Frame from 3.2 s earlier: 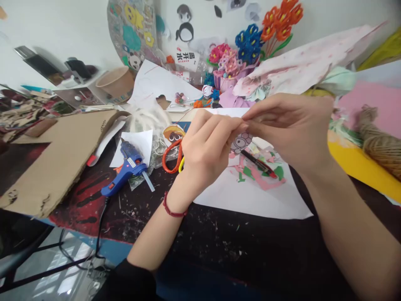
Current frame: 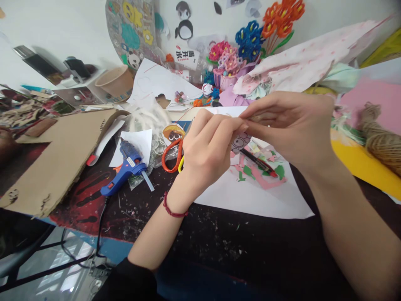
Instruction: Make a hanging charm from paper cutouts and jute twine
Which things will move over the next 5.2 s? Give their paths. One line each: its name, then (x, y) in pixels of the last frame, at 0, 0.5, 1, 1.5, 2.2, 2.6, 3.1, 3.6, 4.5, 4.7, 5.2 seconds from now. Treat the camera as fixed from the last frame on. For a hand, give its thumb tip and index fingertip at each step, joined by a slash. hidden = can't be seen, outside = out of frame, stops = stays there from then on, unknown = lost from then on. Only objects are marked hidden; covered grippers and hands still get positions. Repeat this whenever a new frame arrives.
left hand: (240, 130)/(243, 130) (244, 122)/(243, 126) (238, 119)/(243, 132) (242, 121)/(244, 135) (246, 126)/(243, 139) (249, 122)/(244, 128) (241, 124)/(244, 132) (241, 123)/(242, 133) (238, 131)/(244, 139) (240, 129)/(246, 136) (237, 127)/(245, 135)
right hand: (239, 131)/(245, 115) (239, 131)/(246, 113) (244, 122)/(242, 111) (242, 134)/(234, 133) (243, 138)/(240, 139) (243, 135)/(242, 135) (243, 131)/(243, 133) (241, 132)/(245, 134) (237, 135)/(243, 137) (239, 133)/(244, 133) (239, 134)/(244, 133)

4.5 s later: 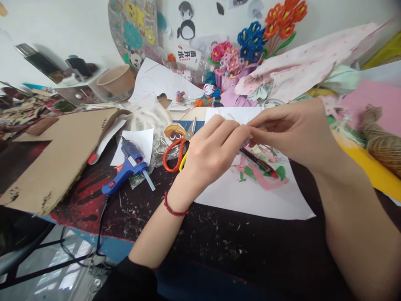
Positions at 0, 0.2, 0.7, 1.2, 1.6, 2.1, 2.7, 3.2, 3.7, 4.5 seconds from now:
paper cutout of a cartoon character with glasses: (245, 143) (244, 142) (241, 141) (245, 141) (242, 140) (243, 141) (243, 139) (243, 140) (238, 131) (231, 116)
left hand: (240, 132)/(246, 140) (243, 129)/(249, 136) (240, 127)/(248, 135) (239, 130)/(251, 137) (244, 126)/(248, 134) (243, 127)/(249, 135) (245, 126)/(249, 133) (244, 129)/(250, 133) (245, 133)/(249, 142) (248, 134)/(244, 133)
right hand: (239, 136)/(245, 137) (241, 134)/(246, 134) (241, 134)/(246, 133) (243, 132)/(247, 132) (243, 132)/(247, 133) (242, 133)/(247, 132) (243, 131)/(247, 131) (244, 133)/(247, 132) (242, 134)/(246, 134) (245, 124)/(246, 125)

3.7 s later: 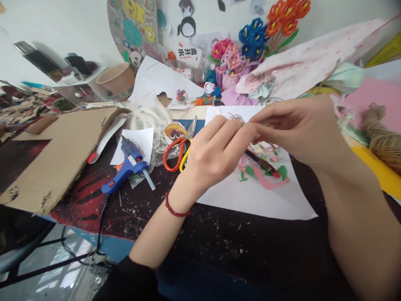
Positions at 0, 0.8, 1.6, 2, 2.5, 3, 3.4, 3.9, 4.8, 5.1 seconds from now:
paper cutout of a cartoon character with glasses: (240, 129) (233, 114) (231, 112) (232, 114) stops
left hand: (248, 132)/(251, 141) (250, 132)/(246, 132) (247, 129)/(243, 130) (247, 135)/(248, 136) (248, 133)/(247, 134) (247, 135)/(249, 136) (247, 136)/(252, 136) (248, 132)/(248, 134) stops
right hand: (244, 132)/(248, 133) (247, 122)/(248, 123) (246, 124)/(246, 123) (251, 121)/(253, 124) stops

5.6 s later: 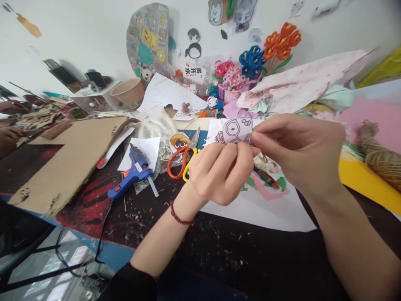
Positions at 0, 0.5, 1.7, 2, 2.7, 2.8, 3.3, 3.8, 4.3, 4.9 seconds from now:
left hand: (250, 150)/(247, 148) (247, 151)/(249, 150) (245, 147)/(248, 145) (248, 152)/(247, 150) (244, 150)/(248, 148) (245, 150)/(247, 148) (244, 143)/(239, 150) (241, 139)/(234, 151) (236, 142)/(235, 151) (234, 142)/(233, 152)
right hand: (250, 137)/(253, 138) (251, 140)/(252, 139) (249, 143)/(249, 146) (254, 135)/(254, 140) (254, 138)/(254, 141) (253, 139)/(253, 141) (250, 136)/(250, 137) (253, 131)/(253, 133) (250, 132)/(249, 134) (246, 137)/(243, 139)

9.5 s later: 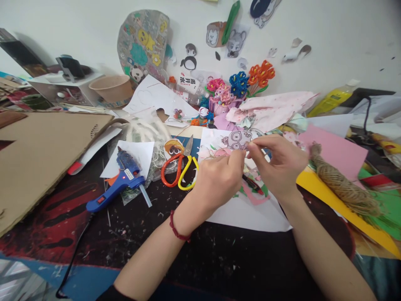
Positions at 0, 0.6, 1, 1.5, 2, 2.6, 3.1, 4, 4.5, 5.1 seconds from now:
paper cutout of a cartoon character with glasses: (237, 140) (235, 141) (230, 146) (236, 141) stops

